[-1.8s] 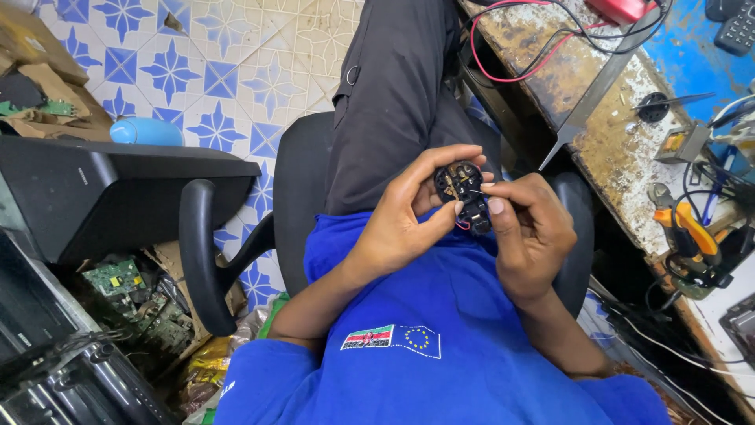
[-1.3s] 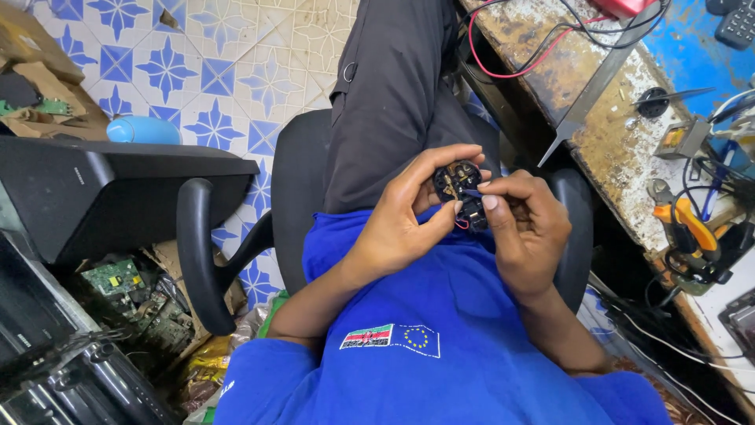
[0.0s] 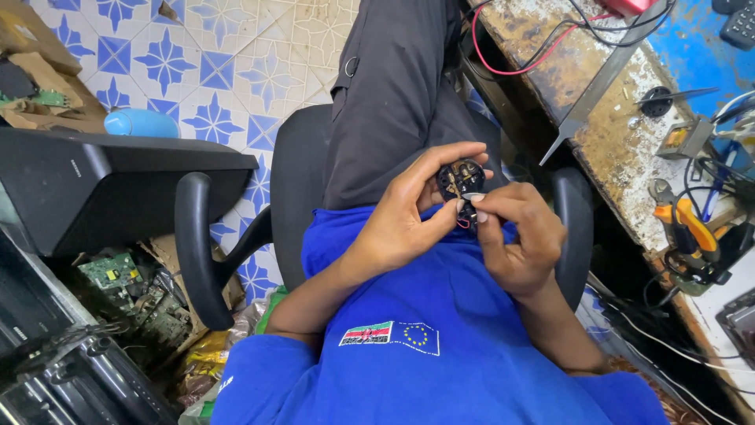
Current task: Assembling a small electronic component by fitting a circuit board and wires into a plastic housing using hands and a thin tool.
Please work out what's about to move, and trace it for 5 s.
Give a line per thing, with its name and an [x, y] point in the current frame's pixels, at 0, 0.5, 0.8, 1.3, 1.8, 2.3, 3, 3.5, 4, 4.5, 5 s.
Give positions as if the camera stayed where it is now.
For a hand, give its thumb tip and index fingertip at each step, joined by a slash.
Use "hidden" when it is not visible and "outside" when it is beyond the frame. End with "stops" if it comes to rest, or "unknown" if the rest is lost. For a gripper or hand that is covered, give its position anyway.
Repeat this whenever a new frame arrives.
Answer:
thin metal tweezers: [474, 197] [471, 197] [472, 199] [497, 202] [474, 209] [475, 209] [477, 211] [477, 212] [482, 213] [483, 213] [479, 202]
left hand: [465, 202]/[479, 146] [463, 202]/[478, 145] [461, 202]/[481, 145] [458, 201]/[478, 145] [461, 203]/[486, 147] [461, 205]/[488, 149] [463, 208]/[488, 150] [469, 209]/[490, 151] [469, 209]/[491, 156] [470, 209]/[490, 155] [462, 200]/[482, 148]
right hand: [481, 203]/[473, 200] [473, 202]/[466, 199] [479, 203]/[467, 203] [498, 203]/[504, 178] [483, 213]/[478, 214] [475, 217]/[477, 218] [473, 221]/[480, 222] [477, 217]/[480, 222] [487, 216]/[487, 223] [488, 216]/[490, 223] [489, 209]/[490, 203]

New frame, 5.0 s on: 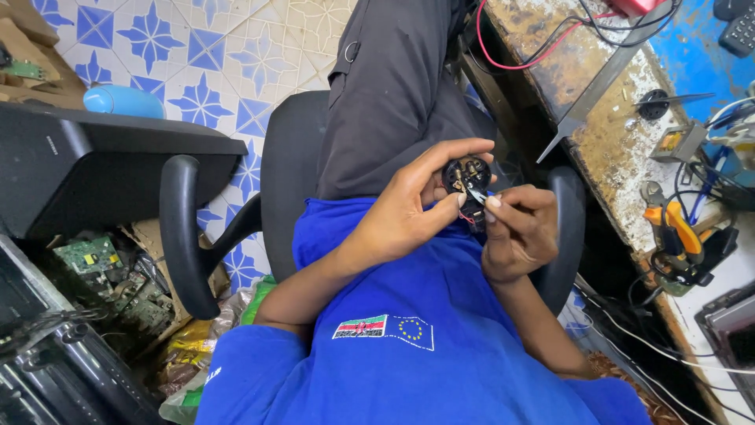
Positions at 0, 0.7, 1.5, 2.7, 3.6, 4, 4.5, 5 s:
thin metal tweezers: [480, 197] [489, 195] [495, 194] [488, 184] [488, 186] [490, 182] [489, 180] [510, 173]
right hand: [489, 205]/[492, 199] [494, 201]/[493, 189] [503, 191]/[500, 188] [503, 181]/[497, 173] [503, 182]/[496, 174] [507, 177]/[500, 168] [505, 175]/[501, 166] [531, 177]/[520, 147]

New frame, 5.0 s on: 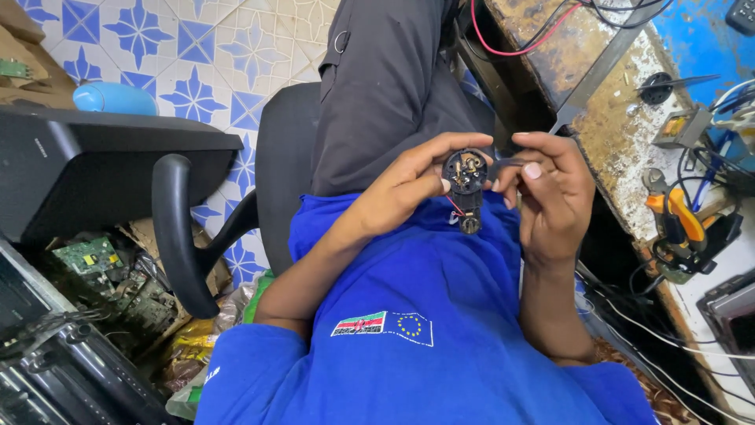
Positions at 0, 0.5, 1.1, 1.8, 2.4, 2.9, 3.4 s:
thin metal tweezers: [507, 163] [474, 177] hidden hidden hidden hidden hidden
left hand: [449, 190]/[490, 142] [450, 191]/[490, 140] [450, 189]/[491, 138] [451, 194]/[492, 142] [451, 194]/[493, 143] [453, 194]/[494, 143] [468, 184]/[496, 137]
right hand: [529, 167]/[517, 135] [481, 180]/[478, 169] [481, 187]/[473, 185] [486, 182]/[474, 180] [477, 192]/[464, 192] [478, 190]/[468, 188] [489, 183]/[482, 180]

